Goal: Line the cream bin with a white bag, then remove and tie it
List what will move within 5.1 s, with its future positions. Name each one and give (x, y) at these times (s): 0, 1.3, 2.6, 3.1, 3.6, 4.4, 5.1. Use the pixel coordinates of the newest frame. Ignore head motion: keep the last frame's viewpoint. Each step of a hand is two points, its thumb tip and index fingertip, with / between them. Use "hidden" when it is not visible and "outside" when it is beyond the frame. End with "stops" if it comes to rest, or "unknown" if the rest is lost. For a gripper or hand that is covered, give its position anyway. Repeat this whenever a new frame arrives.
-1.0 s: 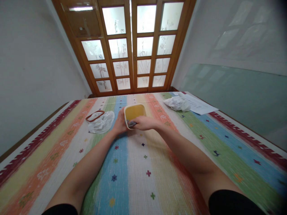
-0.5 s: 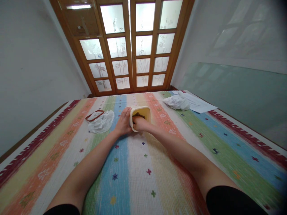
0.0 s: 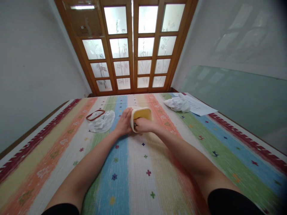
cream plastic bin: (141, 118) (140, 116) (141, 115) (138, 113) (139, 114) (135, 106) (135, 112)
grey cleaning cloth: (135, 124) (135, 122) (137, 120) (134, 124) (134, 122) (133, 115) (129, 117)
left hand: (136, 128)/(133, 110) (136, 127)/(133, 108) (137, 126)/(134, 108) (136, 125)/(130, 107) (136, 125)/(131, 107) (133, 120)/(125, 105) (131, 120)/(125, 106)
right hand: (135, 127)/(134, 127) (133, 127)/(134, 128) (135, 126)/(134, 126) (137, 126)/(136, 128) (135, 125)/(135, 126) (136, 116)/(132, 113) (127, 120)/(126, 113)

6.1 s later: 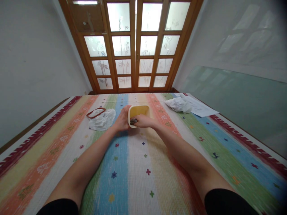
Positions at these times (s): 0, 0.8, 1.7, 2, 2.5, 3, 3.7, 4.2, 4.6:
cream plastic bin: (139, 114) (142, 115) (144, 115) (138, 114) (142, 113) (145, 119) (143, 118) (141, 115) (138, 114)
grey cleaning cloth: (133, 123) (135, 122) (135, 124) (135, 125) (137, 111) (140, 119) (136, 126) (136, 125) (135, 124)
left hand: (136, 126)/(132, 107) (139, 128)/(135, 108) (139, 127)/(137, 109) (136, 127)/(132, 107) (139, 125)/(134, 107) (139, 128)/(140, 111) (138, 129)/(135, 111) (138, 126)/(134, 109) (135, 125)/(131, 108)

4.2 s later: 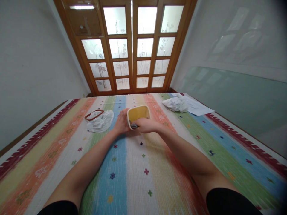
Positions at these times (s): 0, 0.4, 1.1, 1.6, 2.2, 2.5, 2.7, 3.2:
cream plastic bin: (139, 116) (135, 115) (142, 120) (138, 115) (137, 115) (139, 117) (140, 118) (134, 110)
grey cleaning cloth: (134, 126) (132, 125) (139, 118) (133, 124) (134, 124) (133, 123) (134, 121) (132, 119)
left hand: (136, 127)/(131, 110) (133, 125)/(128, 109) (136, 129)/(135, 112) (134, 125)/(131, 109) (134, 126)/(130, 108) (134, 127)/(132, 110) (135, 128)/(133, 110) (131, 122)/(126, 104)
right hand: (137, 128)/(135, 130) (133, 132)/(132, 132) (132, 127)/(131, 127) (132, 127)/(136, 129) (133, 128)/(136, 131) (131, 126)/(134, 128) (131, 126)/(132, 126) (136, 123)/(133, 121)

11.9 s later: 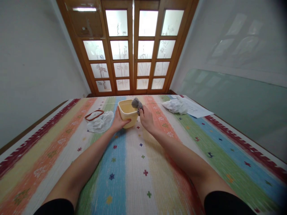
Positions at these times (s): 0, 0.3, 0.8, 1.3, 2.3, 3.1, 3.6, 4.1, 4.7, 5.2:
cream plastic bin: (129, 113) (137, 112) (143, 119) (144, 124) (128, 115) (127, 113) stops
grey cleaning cloth: (137, 105) (143, 101) (144, 102) hidden (155, 110) (167, 115) stops
red-brown bin rim ring: (94, 115) (94, 115) (94, 115) (94, 115) (94, 115) (94, 115) (94, 115) (95, 115) (81, 122) (80, 123)
white plastic bag: (101, 123) (101, 123) (101, 123) (101, 123) (101, 123) (101, 123) (101, 123) (101, 123) (101, 123) (108, 134)
left hand: (131, 120)/(122, 105) (134, 124)/(125, 105) (136, 129)/(136, 108) (137, 130)/(139, 112) (128, 121)/(122, 108) unknown
right hand: (141, 109)/(138, 107) (145, 103)/(142, 104) (144, 101)/(141, 102) (141, 115)/(136, 113) (155, 112)/(156, 108) (154, 111)/(155, 111) (137, 115)/(137, 111) (139, 115)/(138, 114) (141, 115)/(138, 115) (134, 122)/(132, 123)

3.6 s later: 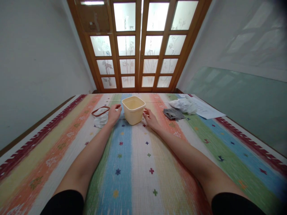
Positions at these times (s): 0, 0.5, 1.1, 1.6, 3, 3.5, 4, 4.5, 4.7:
red-brown bin rim ring: (101, 111) (102, 111) (88, 117) stops
white plastic bag: (101, 121) (101, 121) (101, 121) (116, 132) (137, 128) (147, 129) (146, 125) (139, 126) (144, 124)
left hand: (120, 107)/(121, 106) (107, 114)/(107, 115) (95, 117)/(95, 119) (111, 126)/(111, 124) unknown
right hand: (144, 113)/(143, 109) (146, 113)/(144, 112) (147, 113)/(145, 113) (140, 120)/(138, 120) (145, 109)/(147, 113) (147, 107)/(148, 113) (153, 107)/(155, 110) (156, 126)/(152, 123) (157, 117)/(153, 116)

